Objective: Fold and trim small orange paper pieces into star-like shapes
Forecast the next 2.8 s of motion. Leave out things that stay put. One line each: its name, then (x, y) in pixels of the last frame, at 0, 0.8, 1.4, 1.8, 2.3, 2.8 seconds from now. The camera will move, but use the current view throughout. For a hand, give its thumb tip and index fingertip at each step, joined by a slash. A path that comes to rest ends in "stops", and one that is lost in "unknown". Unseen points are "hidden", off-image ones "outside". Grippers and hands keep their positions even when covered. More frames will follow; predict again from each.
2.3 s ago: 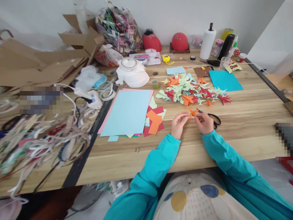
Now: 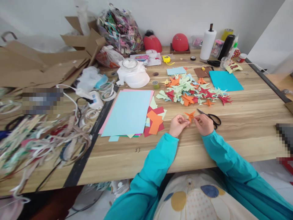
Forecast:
left hand: (191, 122)/(184, 121) (188, 118)/(185, 116) (192, 121)/(190, 124) (189, 118)/(189, 123) (191, 120)/(191, 124) (187, 117)/(184, 112)

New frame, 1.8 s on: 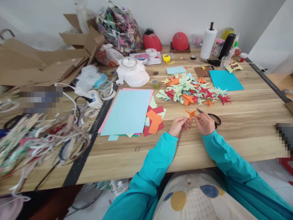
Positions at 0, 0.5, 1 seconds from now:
left hand: (189, 117)/(189, 123) (191, 120)/(191, 123) (187, 117)/(183, 111)

